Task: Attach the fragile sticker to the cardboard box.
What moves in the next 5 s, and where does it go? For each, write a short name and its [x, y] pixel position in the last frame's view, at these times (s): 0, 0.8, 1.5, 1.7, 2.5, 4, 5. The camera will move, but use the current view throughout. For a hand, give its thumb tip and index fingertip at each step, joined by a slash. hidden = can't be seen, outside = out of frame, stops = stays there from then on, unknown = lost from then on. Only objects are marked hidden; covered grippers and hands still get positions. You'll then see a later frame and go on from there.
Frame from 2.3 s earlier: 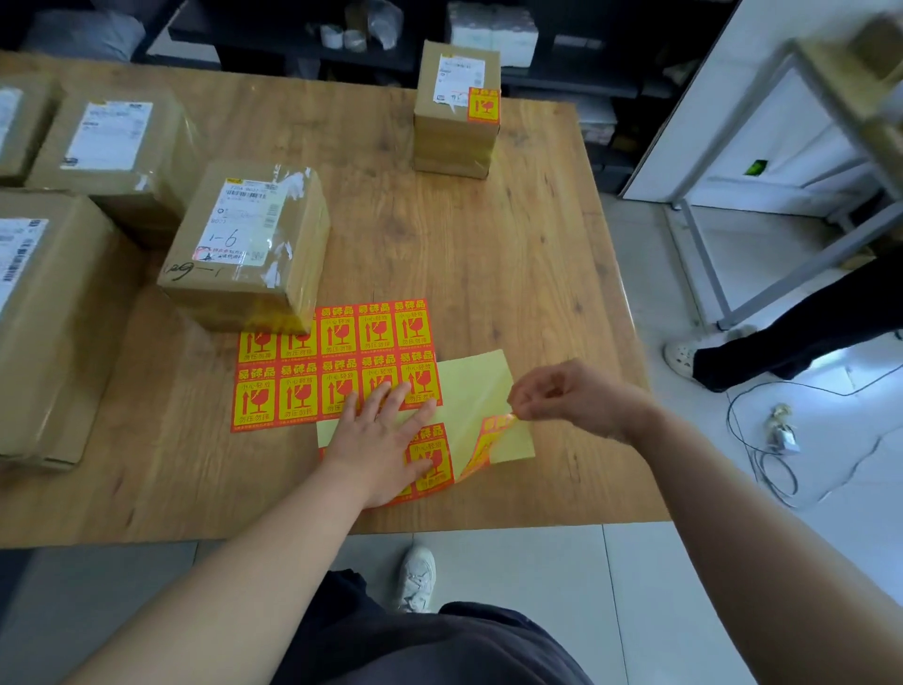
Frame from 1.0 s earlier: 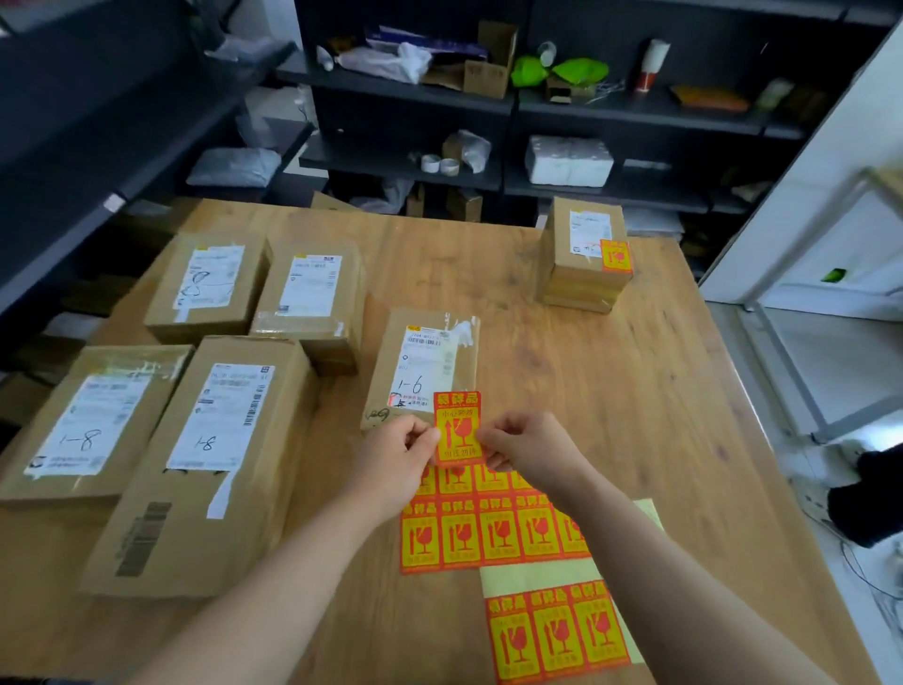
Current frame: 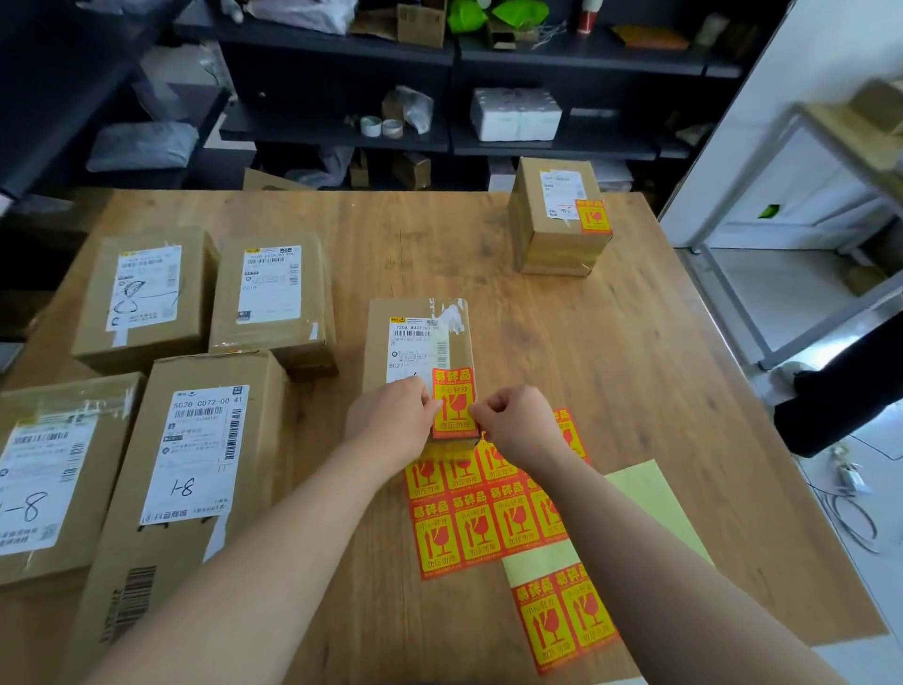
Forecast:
small cardboard box marked 1-6: [418, 360] [418, 360] [418, 360] [418, 360] [418, 360] [427, 324] [466, 213]
red and yellow fragile sticker: [453, 401] [455, 404] [454, 405] [453, 406] [454, 404] [463, 353] [493, 220]
left hand: [441, 390]/[423, 410] [444, 393]/[425, 407] [440, 418]/[437, 383] [441, 412]/[441, 367] [434, 410]/[427, 365] [400, 360]/[374, 334] [453, 220]/[439, 213]
right hand: [474, 403]/[480, 427] [474, 405]/[476, 424] [468, 406]/[459, 376] [471, 402]/[466, 360] [469, 407]/[478, 369] [475, 353]/[470, 372] [499, 219]/[497, 229]

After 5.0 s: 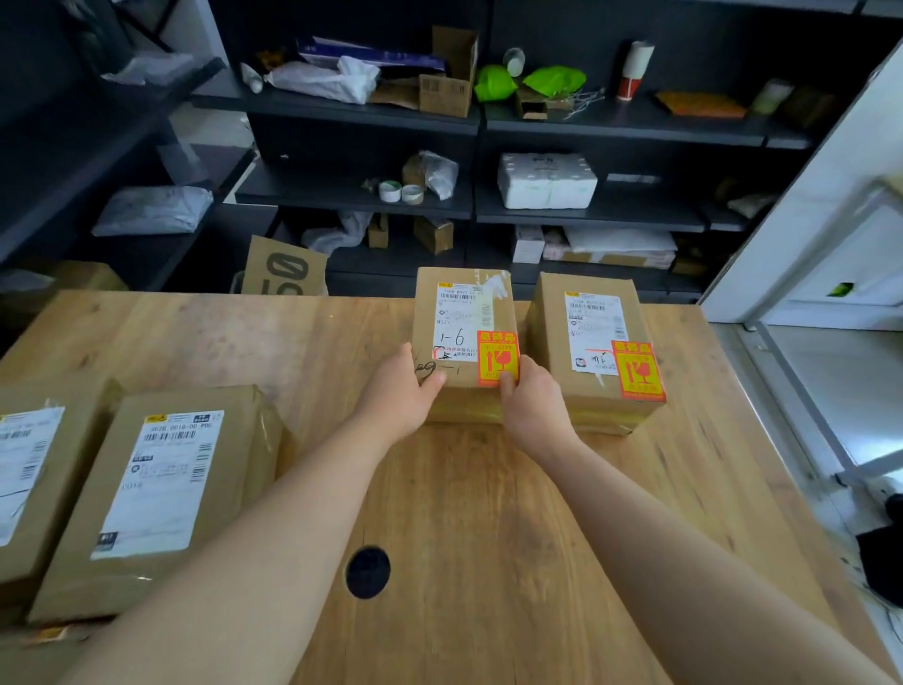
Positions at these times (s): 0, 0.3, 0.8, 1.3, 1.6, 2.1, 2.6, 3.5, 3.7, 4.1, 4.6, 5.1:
small cardboard box with white shipping label: [169, 487] [169, 487] [169, 487] [174, 494] [237, 468] [323, 676] outside outside stops
left hand: [440, 368]/[424, 351] [417, 377]/[398, 372] [95, 573]/[78, 538] [96, 562]/[82, 558] [155, 535]/[150, 510] outside outside outside outside outside stops
right hand: [504, 367]/[502, 375] [497, 378]/[498, 373] [258, 508]/[277, 493] [187, 539]/[218, 515] [250, 510]/[285, 482] outside outside outside outside outside outside outside

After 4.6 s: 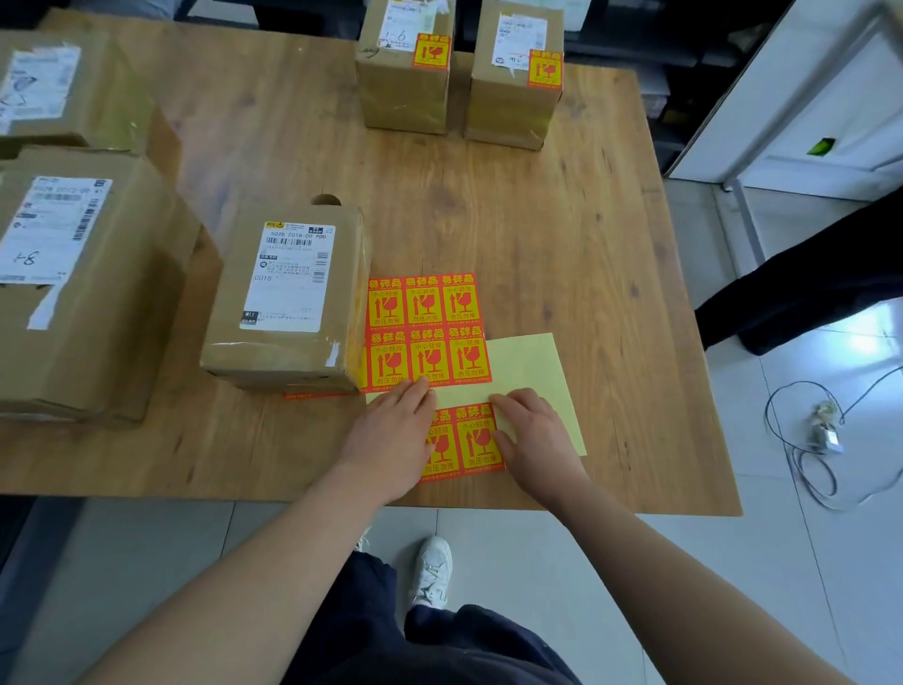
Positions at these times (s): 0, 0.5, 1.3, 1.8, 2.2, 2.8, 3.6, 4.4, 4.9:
red and yellow fragile sticker: [478, 436] [478, 436] [479, 438] [478, 439] [486, 452] [504, 398] [345, 348] [322, 326] [324, 330]
left hand: [443, 434]/[440, 378] [442, 435]/[439, 379] [439, 434]/[438, 380] [441, 437]/[437, 378] [439, 441]/[437, 381] [448, 391]/[445, 368] [313, 339]/[314, 352] [297, 311]/[290, 329] [298, 315]/[289, 329]
right hand: [490, 422]/[489, 394] [489, 421]/[486, 398] [490, 391]/[492, 400] [489, 400]/[488, 402] [512, 434]/[508, 434] [535, 360]/[529, 376] [354, 328]/[373, 310] [343, 322]/[347, 341] [344, 327]/[347, 341]

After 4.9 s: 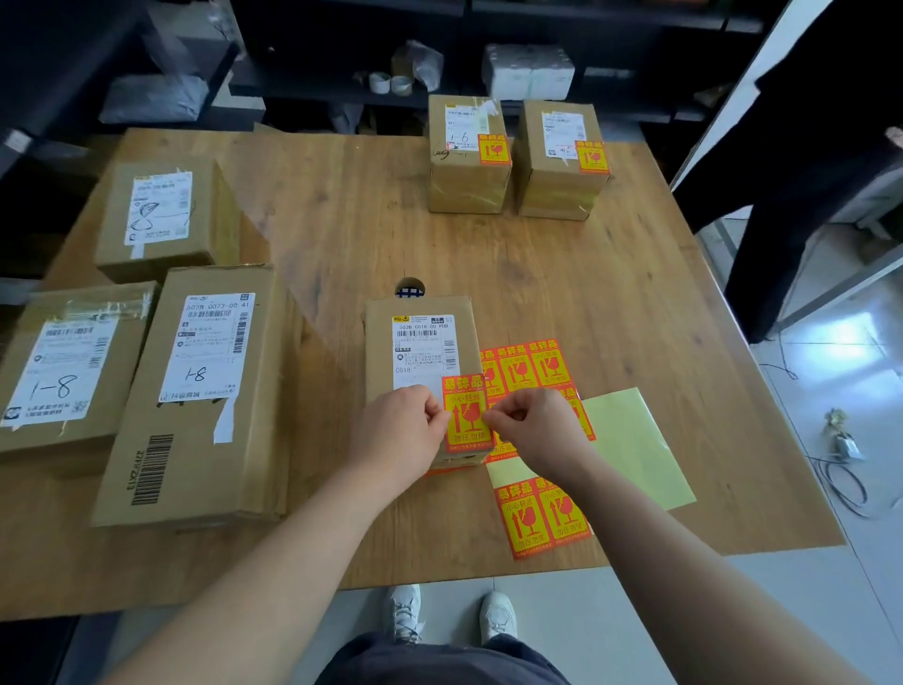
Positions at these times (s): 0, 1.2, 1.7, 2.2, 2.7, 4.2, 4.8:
small cardboard box with white shipping label: [423, 367] [423, 367] [423, 367] [423, 367] [423, 367] [369, 138] [371, 147]
red and yellow fragile sticker: [467, 412] [466, 414] [467, 414] [465, 416] [465, 416] [391, 143] [393, 144]
left hand: [446, 402]/[437, 415] [445, 427]/[445, 383] [448, 422]/[438, 373] [455, 428]/[442, 374] [400, 431]/[357, 400] [347, 147]/[334, 156] [347, 139]/[337, 140]
right hand: [486, 408]/[489, 421] [478, 413]/[474, 365] [479, 427]/[483, 366] [475, 441]/[471, 382] [506, 431]/[502, 392] [400, 147]/[401, 164] [407, 147]/[408, 155]

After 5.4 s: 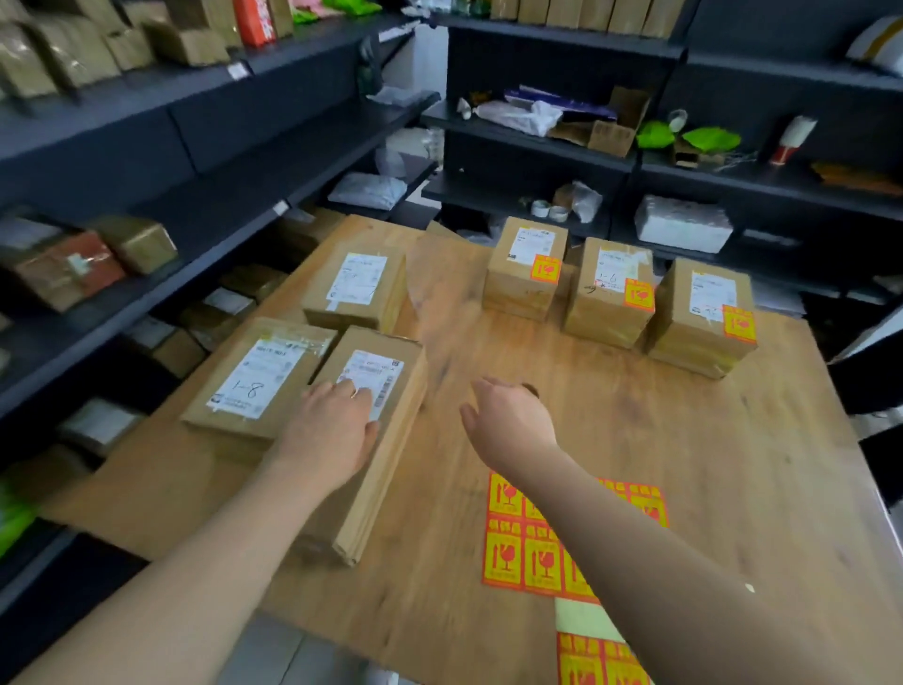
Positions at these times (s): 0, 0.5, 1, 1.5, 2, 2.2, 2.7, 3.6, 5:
long cardboard box with barcode, marked 1-8: [367, 431] [371, 431] [476, 453] [507, 495] stops
left hand: [379, 413]/[369, 399] [294, 462]/[268, 469] [407, 510]/[382, 503] [463, 530]/[439, 518] [617, 604]/[613, 556] [621, 648]/[630, 605] [601, 664]/[597, 593] [599, 665]/[597, 593] [597, 672]/[595, 595]
right hand: [467, 396]/[475, 395] [356, 462]/[374, 456] [471, 503]/[489, 487] [531, 548]/[548, 521] [668, 634]/[667, 590] [677, 672]/[674, 631] [645, 669]/[640, 638] [647, 639]/[644, 635] outside

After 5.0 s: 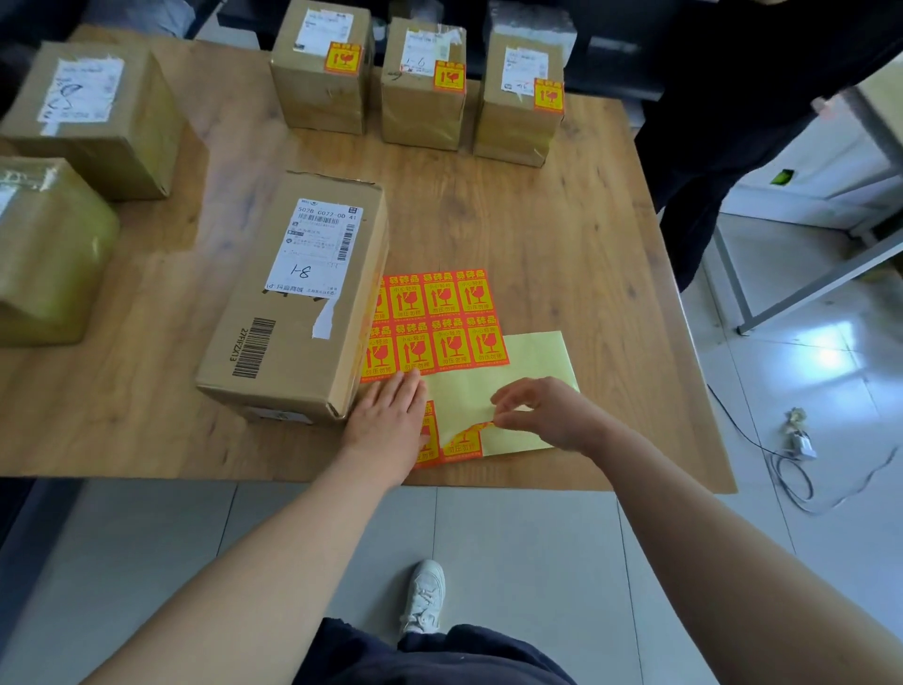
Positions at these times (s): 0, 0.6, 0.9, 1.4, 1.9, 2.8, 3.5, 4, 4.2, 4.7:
red and yellow fragile sticker: [467, 438] [484, 381] [434, 360] [337, 323] [327, 305] [335, 305] [331, 305] [331, 304] stops
left hand: [431, 425]/[425, 369] [449, 359]/[448, 368] [416, 347]/[411, 353] [312, 310]/[310, 336] [313, 281]/[293, 304] [323, 279]/[292, 294] [314, 312]/[322, 267] [304, 304]/[309, 255] [304, 314]/[313, 260] [306, 327]/[317, 271]
right hand: [491, 415]/[492, 413] [510, 349]/[510, 361] [464, 325]/[464, 333] [364, 317]/[361, 335] [357, 306]/[360, 334] [351, 301]/[369, 326] [348, 300]/[358, 260] [359, 307]/[364, 323] [349, 303]/[372, 279] [333, 323]/[355, 283]

